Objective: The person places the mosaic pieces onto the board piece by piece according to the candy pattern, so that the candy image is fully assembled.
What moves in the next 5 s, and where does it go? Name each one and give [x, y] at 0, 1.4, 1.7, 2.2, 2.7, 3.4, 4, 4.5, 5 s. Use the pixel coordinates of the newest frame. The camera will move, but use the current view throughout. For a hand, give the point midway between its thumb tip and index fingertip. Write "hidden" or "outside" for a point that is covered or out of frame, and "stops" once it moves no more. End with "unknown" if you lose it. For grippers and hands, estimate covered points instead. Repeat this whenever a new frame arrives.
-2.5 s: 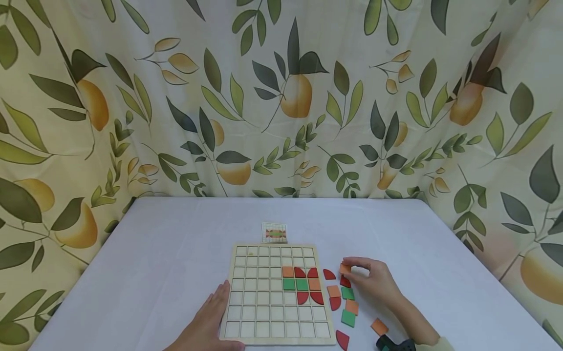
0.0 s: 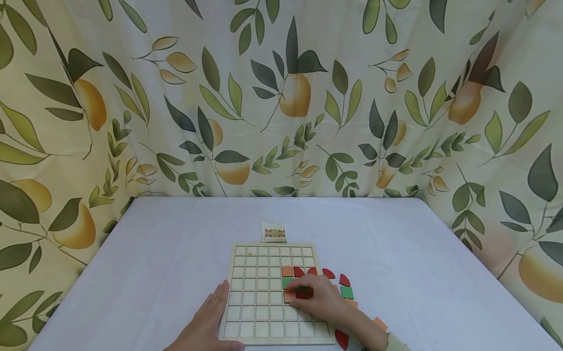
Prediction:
orange square tile: [333, 290] [333, 290] [333, 290] [333, 290] [333, 290] [333, 289] [333, 287] [327, 281] [313, 274]
right hand: [296, 295] [299, 293] [311, 289] [329, 287] [338, 286] [337, 285] [338, 285] [332, 280] [318, 273]

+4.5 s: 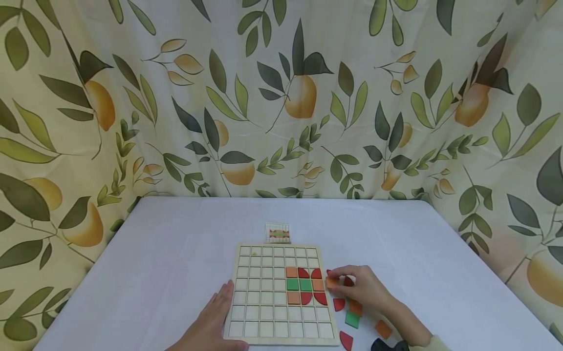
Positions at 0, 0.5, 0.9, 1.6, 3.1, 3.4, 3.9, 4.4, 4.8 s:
orange square tile: [332, 283] [317, 275] [310, 272] [292, 268] [279, 272] stops
right hand: [337, 281] [323, 274] [315, 271] [298, 266] [286, 271] [285, 271] [289, 267] [315, 272] [325, 276]

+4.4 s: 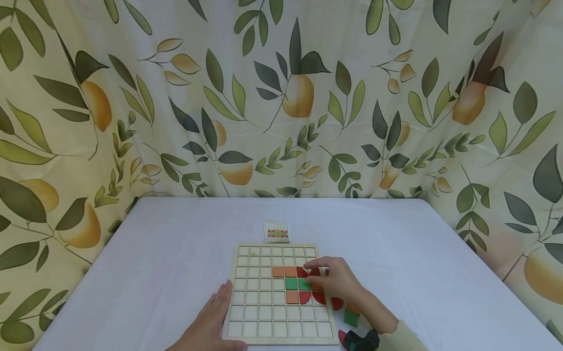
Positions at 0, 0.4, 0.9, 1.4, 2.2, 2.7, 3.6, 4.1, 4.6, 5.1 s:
green square tile: hidden hidden [348, 290] [349, 289] [358, 286] [359, 288] [358, 288] [339, 285] [326, 284] [314, 282]
right hand: [314, 271] [324, 275] [338, 281] [348, 288] [359, 286] [366, 285] [363, 286] [346, 283] [333, 283] [320, 280]

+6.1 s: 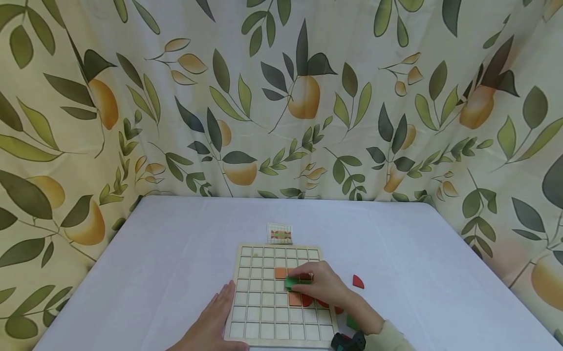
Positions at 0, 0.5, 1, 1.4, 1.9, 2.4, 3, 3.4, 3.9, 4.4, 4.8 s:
right hand: [298, 281] [292, 284] [290, 285] [289, 285] [290, 283] [307, 285] [329, 288] [342, 292] [356, 302] stops

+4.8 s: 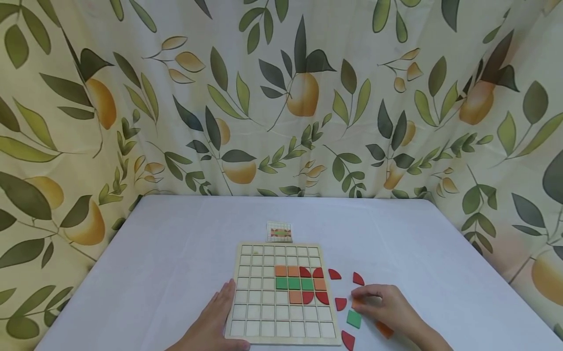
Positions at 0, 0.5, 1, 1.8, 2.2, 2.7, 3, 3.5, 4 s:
orange square tile: [357, 304] [357, 300] [358, 300] [348, 295] [334, 290] [318, 287] [307, 286] [293, 288] [285, 295]
right hand: [359, 300] [360, 297] [363, 298] [355, 293] [342, 288] [324, 285] [314, 285] [301, 289] [292, 295]

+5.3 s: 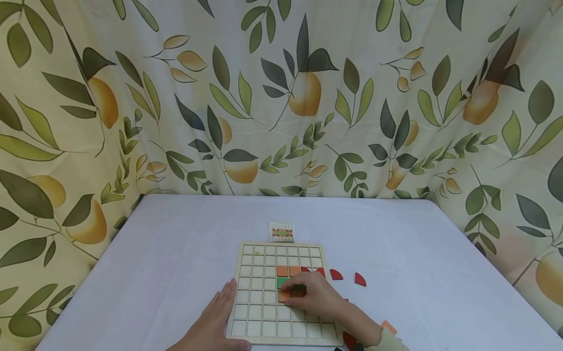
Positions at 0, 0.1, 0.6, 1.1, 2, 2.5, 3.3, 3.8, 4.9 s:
red quarter-circle tile: [336, 275] [336, 275] [336, 275] [336, 275] [336, 275] [336, 275] [336, 273] [337, 273] [300, 267]
right hand: [291, 296] [291, 296] [290, 297] [297, 294] [332, 280] [341, 273] [340, 272] [343, 272] [309, 265]

